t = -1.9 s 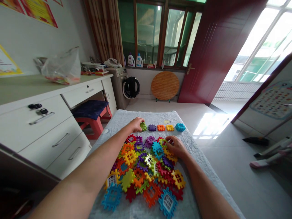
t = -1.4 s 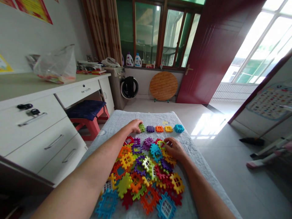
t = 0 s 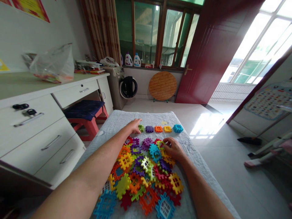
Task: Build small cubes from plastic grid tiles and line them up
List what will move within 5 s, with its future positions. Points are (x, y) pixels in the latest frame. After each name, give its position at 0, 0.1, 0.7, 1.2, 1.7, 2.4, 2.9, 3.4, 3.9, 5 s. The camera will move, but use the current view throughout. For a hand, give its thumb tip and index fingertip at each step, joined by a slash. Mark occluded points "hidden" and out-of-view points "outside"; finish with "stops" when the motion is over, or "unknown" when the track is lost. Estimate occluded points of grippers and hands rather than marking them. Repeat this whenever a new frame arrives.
magenta grid tile stack: (146, 144) (146, 144) (146, 144) (146, 147) (142, 140) (142, 140) (147, 146) (130, 132) (126, 129) (127, 130)
left hand: (140, 134)/(142, 122) (139, 132)/(139, 122) (135, 152)/(139, 147) (144, 156)/(152, 143) (143, 145)/(145, 141) (143, 147)/(146, 138) (144, 152)/(149, 146) (131, 138)/(134, 129) (127, 135)/(130, 127) (124, 135)/(130, 129)

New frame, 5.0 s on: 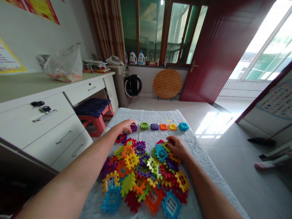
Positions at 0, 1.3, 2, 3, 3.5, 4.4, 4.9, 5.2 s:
red grid tile stack: (120, 138) (120, 138) (120, 139) (121, 147) (130, 151) (117, 139) (121, 143) (132, 143)
left hand: (130, 132)/(136, 126) (132, 131)/(138, 125) (116, 145)/(125, 137) (124, 153)/(129, 142) (133, 156)/(138, 144) (123, 143)/(122, 133) (120, 146)/(126, 135) (131, 146)/(136, 138)

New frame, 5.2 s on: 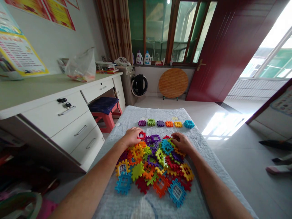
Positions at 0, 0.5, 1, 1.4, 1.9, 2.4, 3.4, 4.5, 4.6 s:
red grid tile stack: (141, 136) (143, 130) (145, 134) (132, 130) (131, 135) (130, 127) (134, 123) stops
left hand: (139, 139)/(143, 133) (141, 131)/(146, 130) (141, 140)/(146, 134) (131, 136)/(135, 130) (128, 140)/(132, 136) (128, 133)/(131, 128) (130, 126)/(134, 123) (131, 126)/(136, 120) (131, 126)/(137, 119)

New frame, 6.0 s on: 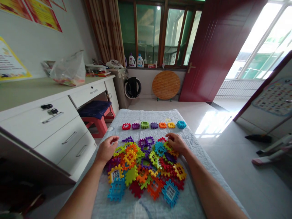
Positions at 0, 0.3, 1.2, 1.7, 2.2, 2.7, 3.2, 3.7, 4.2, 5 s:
dark purple grid tile stack: (150, 141) (150, 141) (149, 141) (154, 135) (151, 138) (146, 145) (155, 130) (154, 138) (152, 135) (152, 135)
right hand: (169, 140)/(165, 138) (167, 139)/(164, 137) (152, 145)/(146, 137) (155, 138)/(151, 131) (149, 141)/(147, 136) (144, 152)/(143, 145) (155, 136)/(151, 130) (156, 142)/(152, 136) (153, 140)/(150, 132) (152, 140)/(150, 133)

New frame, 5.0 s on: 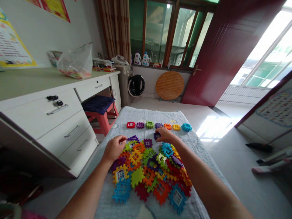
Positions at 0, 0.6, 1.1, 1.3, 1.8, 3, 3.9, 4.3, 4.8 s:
dark purple grid tile stack: (157, 136) (162, 122) (158, 124) stops
magenta grid tile stack: hidden hidden hidden hidden hidden (112, 158) (112, 158) (115, 148) (115, 149)
left hand: (126, 141)/(127, 140) (126, 141)/(128, 140) (126, 141)/(128, 140) (126, 141)/(128, 140) (126, 141)/(127, 140) (124, 139)/(126, 136) (116, 152)/(116, 150) (118, 143)/(121, 140) (121, 151)/(122, 149)
right hand: (157, 141)/(155, 133) (161, 127)/(160, 121) (159, 128)/(157, 122) (158, 129)/(157, 123) (159, 127)/(158, 119) (178, 141)/(177, 139) stops

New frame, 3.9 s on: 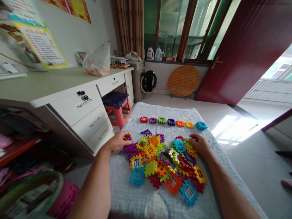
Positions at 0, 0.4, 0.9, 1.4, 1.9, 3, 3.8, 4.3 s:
magenta grid tile stack: (129, 147) (131, 139) (131, 140) (139, 139) (136, 143) (139, 140) (131, 140) (132, 139)
left hand: (132, 143)/(132, 140) (133, 135)/(136, 132) (136, 142)/(136, 140) (145, 143)/(145, 141) (139, 146)/(139, 144) (141, 145)/(143, 135) (127, 145)/(136, 134) (128, 145)/(137, 134)

